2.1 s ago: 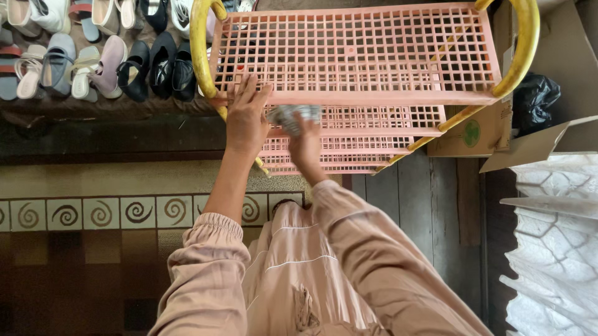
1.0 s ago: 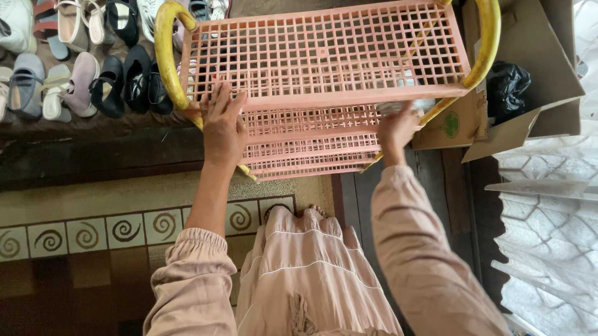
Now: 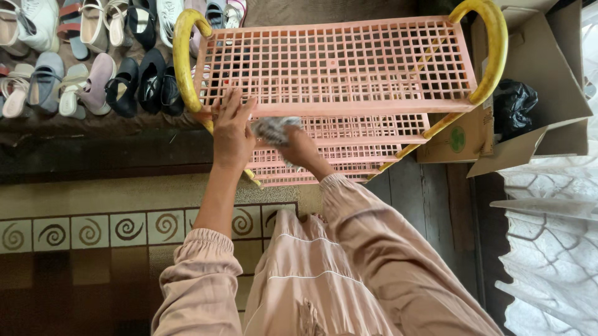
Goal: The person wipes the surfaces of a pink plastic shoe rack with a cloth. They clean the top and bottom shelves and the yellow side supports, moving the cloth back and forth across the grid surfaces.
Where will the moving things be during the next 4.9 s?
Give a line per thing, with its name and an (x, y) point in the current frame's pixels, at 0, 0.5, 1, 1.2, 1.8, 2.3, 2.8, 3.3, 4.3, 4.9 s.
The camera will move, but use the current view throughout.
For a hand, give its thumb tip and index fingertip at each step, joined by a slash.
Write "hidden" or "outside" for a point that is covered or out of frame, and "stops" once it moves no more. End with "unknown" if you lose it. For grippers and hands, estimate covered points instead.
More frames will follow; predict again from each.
pink plastic shoe rack with yellow supports: (332, 89) (328, 86) (325, 84) (326, 86) (327, 85) (328, 85) (330, 82) (327, 81) (321, 89) (319, 93)
blue-grey checked cloth: (276, 131) (301, 109) (362, 124) (364, 128) (396, 133) (416, 140) (422, 145) (346, 155) (341, 151) (367, 153)
left hand: (247, 121)/(255, 101) (246, 122)/(252, 98) (244, 116)/(251, 92) (243, 116)/(250, 92) (242, 117)/(251, 93) (244, 116)/(251, 92) (244, 113)/(252, 92) (247, 108)/(254, 86) (253, 95)/(251, 76) (261, 97)/(258, 76)
right hand: (286, 140)/(288, 134) (293, 125)/(294, 109) (358, 136)/(357, 120) (355, 155)/(355, 130) (379, 148)/(389, 134) (393, 152)/(415, 141) (412, 152)/(439, 140) (360, 162)/(363, 146) (328, 165)/(328, 143) (360, 160)/(364, 147)

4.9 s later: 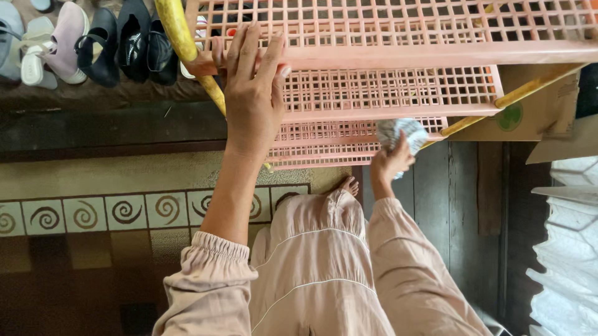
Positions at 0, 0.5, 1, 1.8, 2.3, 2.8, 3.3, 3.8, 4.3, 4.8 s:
pink plastic shoe rack with yellow supports: (369, 61) (377, 70) (356, 76) (352, 75) (355, 77) stops
blue-grey checked cloth: (403, 135) (350, 135) (348, 141) (280, 143) (412, 138) (415, 140) (288, 173) (332, 143) (330, 113) (394, 108)
left hand: (284, 66)/(281, 35) (273, 81)/(275, 66) (296, 152)/(286, 126) (273, 144)/(277, 113) (279, 147)/(272, 110) (270, 139)/(271, 111) (263, 138)/(270, 110) (259, 140)/(267, 112) (258, 139)/(268, 109) (262, 136)/(267, 109)
right hand: (394, 143)/(401, 127) (357, 142)/(352, 135) (342, 162)/(337, 139) (288, 168)/(276, 150) (398, 155)/(404, 130) (407, 147)/(407, 143) (303, 186)/(296, 167) (323, 155)/(325, 131) (312, 132)/(315, 117) (385, 135)/(388, 126)

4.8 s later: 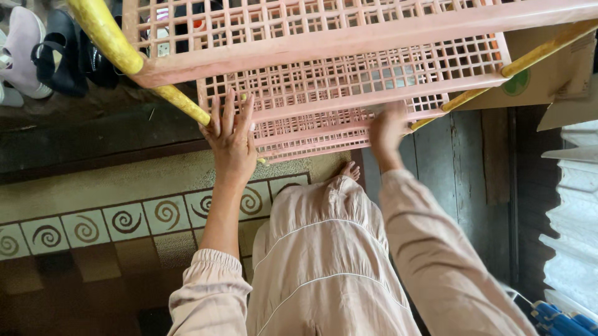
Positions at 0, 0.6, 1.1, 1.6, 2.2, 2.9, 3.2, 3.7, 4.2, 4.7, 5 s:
pink plastic shoe rack with yellow supports: (348, 56) (349, 51) (352, 57) (357, 69) (352, 81) (355, 76) (351, 72) (349, 71) (335, 73) stops
blue-grey checked cloth: (391, 86) (369, 117) (367, 129) (448, 122) (386, 136) (408, 137) (307, 142) (403, 130) (260, 140) (345, 108) (270, 140)
left hand: (250, 128)/(251, 98) (249, 128)/(253, 95) (250, 124)/(257, 93) (250, 124)/(256, 93) (237, 119)/(237, 86) (233, 119)/(241, 98) (233, 110)/(179, 110) (229, 118)/(203, 108) (220, 121)/(199, 109) (222, 122)/(203, 111) (222, 121)/(205, 113)
right hand: (382, 117)/(385, 106) (374, 133)/(373, 121) (374, 153)/(380, 133) (431, 140)/(449, 121) (372, 153)/(372, 132) (395, 156)/(401, 135) (308, 163)/(297, 145) (394, 146)/(401, 123) (279, 147)/(274, 142) (325, 122)/(327, 126) (291, 152)/(275, 149)

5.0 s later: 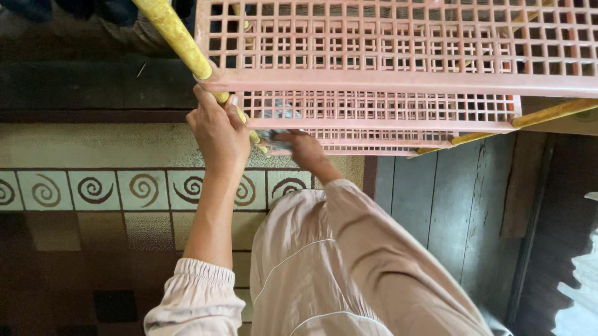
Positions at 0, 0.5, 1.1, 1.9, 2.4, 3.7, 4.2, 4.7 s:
pink plastic shoe rack with yellow supports: (385, 67) (394, 70) (391, 73) (382, 78) (385, 76) (386, 76) (378, 77) (377, 80)
blue-grey checked cloth: (278, 131) (430, 145) (432, 147) (407, 145) (395, 145) (404, 142) (438, 151) (408, 149)
left hand: (234, 100)/(215, 87) (231, 105)/(209, 88) (257, 131)/(236, 113) (283, 160)/(297, 116) (280, 159)/(300, 116) (283, 159)/(304, 115) (286, 157)/(297, 113) (281, 156)/(296, 110)
right hand: (299, 149)/(282, 142) (414, 160)/(427, 139) (420, 168)/(434, 145) (383, 159)/(395, 139) (397, 158)/(399, 144) (411, 160)/(415, 145) (426, 162)/(426, 153) (402, 166)/(404, 157)

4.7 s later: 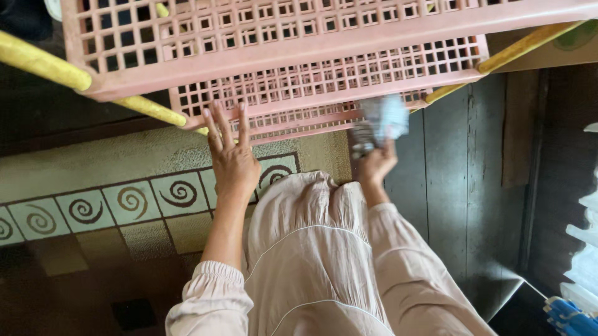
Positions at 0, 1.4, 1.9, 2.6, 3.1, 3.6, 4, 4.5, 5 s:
pink plastic shoe rack with yellow supports: (322, 54) (323, 45) (326, 35) (326, 27) (325, 30) (327, 28) (336, 34) (334, 38) (338, 41)
blue-grey checked cloth: (380, 121) (324, 133) (299, 140) (372, 135) (310, 142) (302, 141) (381, 137) (338, 126) (291, 130)
left hand: (240, 153)/(241, 103) (241, 145)/(242, 97) (241, 146)/(239, 99) (238, 143)/(236, 100) (241, 143)/(236, 101) (244, 142)/(236, 99) (250, 151)/(247, 105) (248, 156)/(249, 110) (250, 153)/(250, 113)
right hand: (376, 140)/(378, 130) (346, 148)/(336, 137) (306, 158)/(301, 149) (358, 140)/(353, 138) (332, 153)/(319, 141) (305, 150)/(302, 143) (381, 141)/(378, 130) (342, 137)/(342, 129) (296, 157)/(285, 141)

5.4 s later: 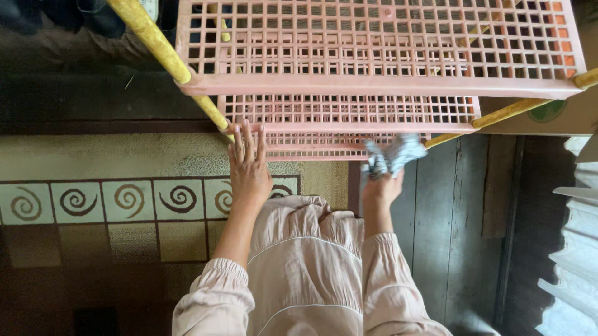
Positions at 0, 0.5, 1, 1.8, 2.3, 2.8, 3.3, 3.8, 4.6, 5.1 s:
pink plastic shoe rack with yellow supports: (364, 69) (360, 71) (364, 70) (364, 61) (370, 70) (368, 83) (365, 108) (364, 86) (362, 65) (356, 71)
blue-grey checked cloth: (392, 155) (343, 145) (315, 108) (279, 138) (386, 126) (387, 122) (339, 150) (323, 184) (286, 222) (449, 176)
left hand: (259, 167)/(261, 125) (258, 167)/(261, 125) (260, 170)/(262, 131) (265, 176)/(263, 145) (263, 185)/(264, 147) (262, 192)/(265, 158) (263, 188)/(260, 176) (132, 190)/(71, 172) (274, 185)/(256, 126) (281, 185)/(269, 129)
right hand: (389, 161)/(393, 150) (360, 146)/(343, 143) (314, 142)/(306, 124) (308, 162)/(284, 143) (368, 155)/(368, 153) (365, 163)/(366, 165) (340, 193)/(339, 185) (341, 190)/(335, 174) (305, 237)/(281, 201) (473, 188)/(520, 167)

